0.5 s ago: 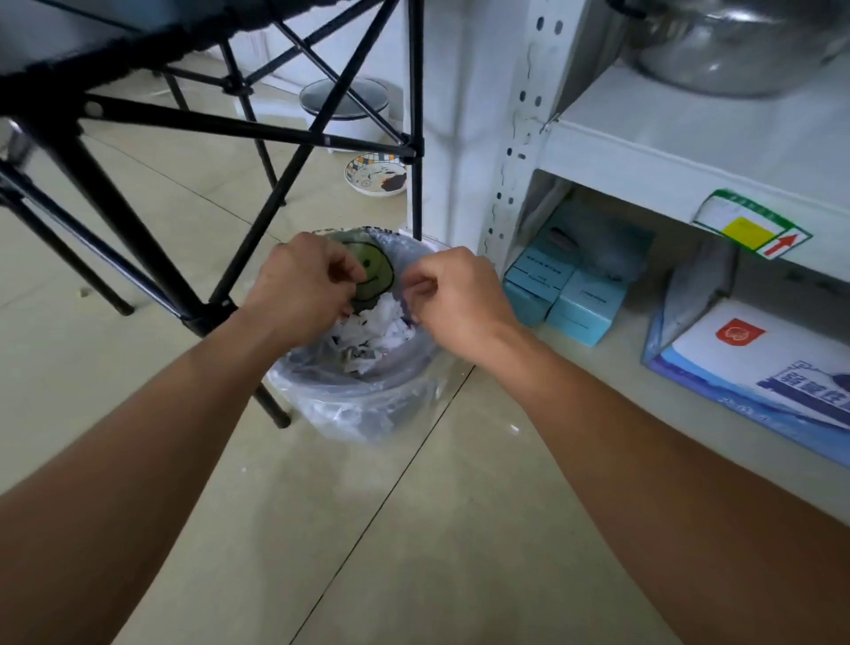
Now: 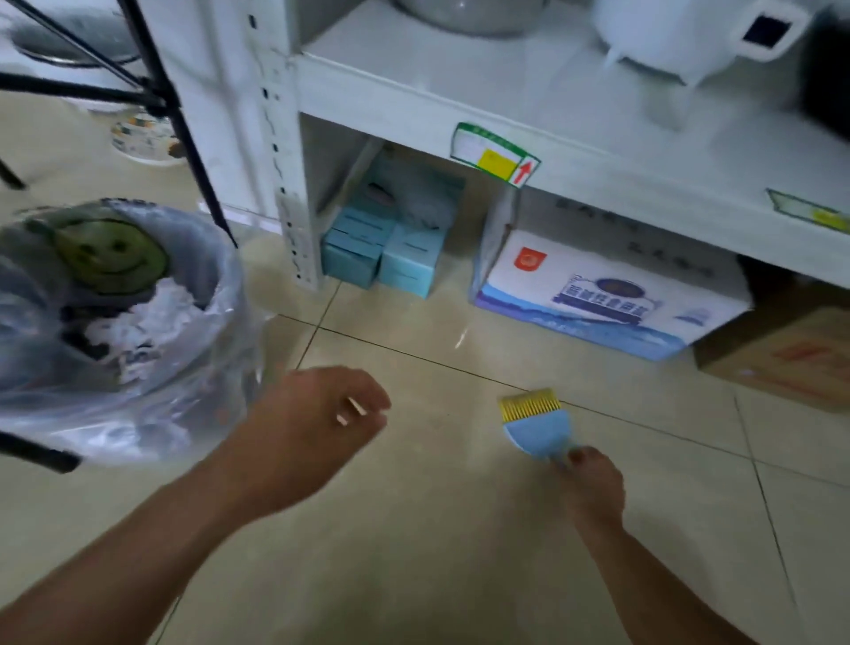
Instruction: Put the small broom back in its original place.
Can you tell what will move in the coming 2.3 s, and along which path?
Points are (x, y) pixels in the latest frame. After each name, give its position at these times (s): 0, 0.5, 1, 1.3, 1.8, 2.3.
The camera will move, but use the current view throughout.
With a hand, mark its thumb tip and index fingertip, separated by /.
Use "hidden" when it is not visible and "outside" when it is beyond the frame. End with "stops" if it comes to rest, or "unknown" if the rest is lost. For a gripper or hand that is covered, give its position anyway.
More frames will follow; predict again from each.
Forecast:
small blue hand broom with yellow bristles: (538, 428) (532, 431) (375, 307) outside hidden hidden
left hand: (384, 414)/(386, 414) (452, 470)/(455, 472) (382, 326)/(409, 329) outside/(236, 65) unknown
right hand: (554, 464)/(563, 470) (535, 475)/(547, 486) (405, 405)/(412, 368) (178, 82)/(175, 44) unknown

